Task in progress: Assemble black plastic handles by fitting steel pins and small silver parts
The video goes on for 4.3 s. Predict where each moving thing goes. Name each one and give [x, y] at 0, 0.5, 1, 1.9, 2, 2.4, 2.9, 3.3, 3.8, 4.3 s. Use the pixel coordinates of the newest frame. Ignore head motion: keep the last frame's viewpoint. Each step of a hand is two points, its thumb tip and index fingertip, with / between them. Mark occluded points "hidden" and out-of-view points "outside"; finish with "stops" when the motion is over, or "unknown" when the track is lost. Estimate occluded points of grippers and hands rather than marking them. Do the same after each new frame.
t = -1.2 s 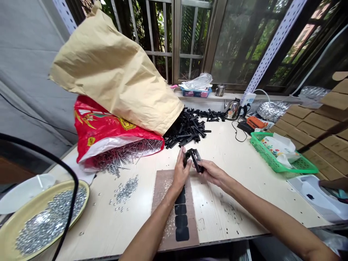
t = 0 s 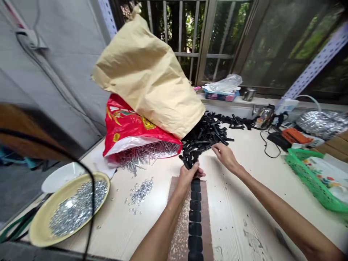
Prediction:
bundle of black plastic handles: [189, 159] [185, 158] [184, 158] [152, 179] [140, 187] [126, 201] [139, 197] [135, 204] [121, 212] [125, 204]
left hand: [199, 163]/[201, 167] [196, 161]/[194, 162] [198, 164]/[193, 161] [169, 180]/[169, 179] [158, 190]/[157, 190] [143, 205]/[142, 199] [153, 200]/[151, 193] [150, 208]/[149, 200] [140, 212]/[138, 203] [144, 206]/[140, 198]
right hand: [212, 149]/[209, 151] [205, 152]/[205, 151] [213, 148]/[208, 147] [177, 169]/[170, 166] [167, 164]/[162, 162] [157, 160]/[157, 162] [159, 184]/[158, 185] [146, 201]/[144, 191] [139, 171]/[141, 173] [147, 171]/[147, 170]

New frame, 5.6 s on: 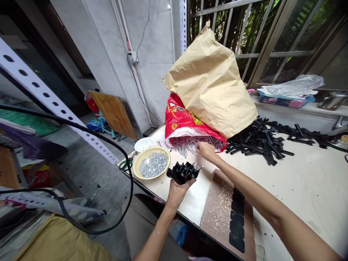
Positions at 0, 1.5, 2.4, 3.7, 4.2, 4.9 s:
bundle of black plastic handles: [183, 173] [181, 167] [185, 165] [206, 161] [214, 151] [226, 146]
left hand: [195, 179]/[192, 172] [194, 174]/[191, 174] [198, 172]/[195, 168] [212, 170]/[210, 163] [225, 162]/[218, 156] [236, 157]/[230, 143]
right hand: [195, 148]/[195, 150] [198, 148]/[200, 146] [204, 144]/[203, 146] [212, 144]/[209, 134] [245, 149]/[237, 136] [227, 145]/[219, 144]

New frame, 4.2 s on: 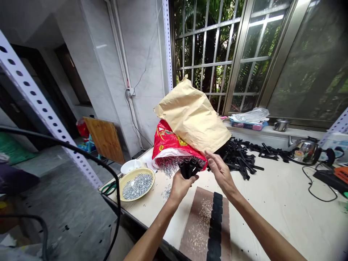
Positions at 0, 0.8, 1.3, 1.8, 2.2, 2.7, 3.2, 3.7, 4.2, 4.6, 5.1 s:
bundle of black plastic handles: [189, 168] [200, 163] [217, 177] hidden hidden hidden hidden hidden hidden hidden hidden
black plastic handle with steel pin: hidden hidden hidden hidden [232, 197] [229, 201] [223, 195] [229, 198] [233, 204] [234, 207] [234, 209]
left hand: [197, 177]/[193, 172] [207, 172]/[205, 161] [214, 178]/[215, 166] [230, 209]/[245, 204] [181, 183]/[181, 184] [184, 182]/[184, 185] [197, 183]/[197, 186] [202, 185]/[202, 187] [207, 188]/[207, 190] [208, 190]/[209, 195] [209, 192]/[209, 195]
right hand: [206, 163]/[202, 154] [199, 163]/[196, 163] [249, 175]/[252, 173] unknown

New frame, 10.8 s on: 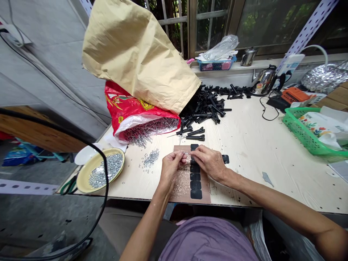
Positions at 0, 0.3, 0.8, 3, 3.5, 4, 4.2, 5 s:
black plastic handle with steel pin: [212, 157] [212, 157] [212, 158] [218, 147] [217, 162] [217, 161] [224, 155] [234, 160]
black plastic handle with steel pin: [196, 132] [196, 132] [196, 132] [196, 132] [196, 132] [196, 132] [196, 132] [187, 131]
left hand: [185, 152]/[186, 154] [187, 153]/[186, 154] [187, 154]/[186, 155] [180, 154]/[182, 157] [181, 155]/[182, 156] [181, 155]/[183, 156] [181, 156]/[182, 156] [141, 163]/[144, 159]
right hand: [194, 156]/[190, 154] [194, 156]/[191, 155] [194, 156]/[193, 156] [203, 154]/[202, 158] [202, 158]/[201, 163] [201, 161]/[199, 166] [211, 159]/[208, 161] [188, 135]/[187, 138]

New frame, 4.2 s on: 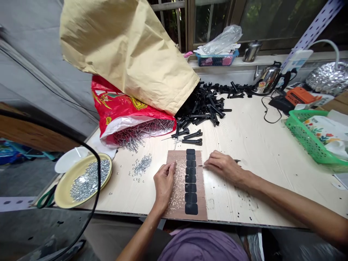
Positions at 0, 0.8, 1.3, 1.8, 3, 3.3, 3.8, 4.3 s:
black plastic handle with steel pin: [224, 164] [236, 168] stops
black plastic handle with steel pin: [193, 135] [183, 135] [187, 135] [187, 155] [199, 167] [200, 168] [202, 165] [202, 169]
left hand: [176, 165]/[177, 164] [131, 173]/[134, 167] [129, 159]/[134, 160] [157, 162]/[160, 161] [168, 164]/[171, 165] [169, 164]/[172, 167] [171, 164]/[173, 167] [173, 165]/[175, 169]
right hand: [209, 170]/[206, 171] [184, 140]/[183, 142] [188, 140]/[186, 139] [174, 163]/[166, 159] [180, 166]/[180, 165] [181, 166]/[181, 165] [182, 165]/[183, 166] [182, 166]/[184, 167]

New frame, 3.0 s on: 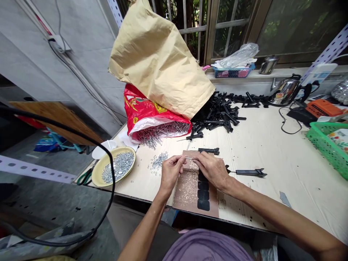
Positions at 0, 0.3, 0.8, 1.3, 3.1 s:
black plastic handle with steel pin: [213, 165] [214, 166] [216, 163] [215, 167] [228, 159]
right hand: [196, 161]/[195, 161] [196, 161]/[196, 161] [197, 161]/[198, 162] [197, 162]/[199, 164] [214, 161]/[214, 163]

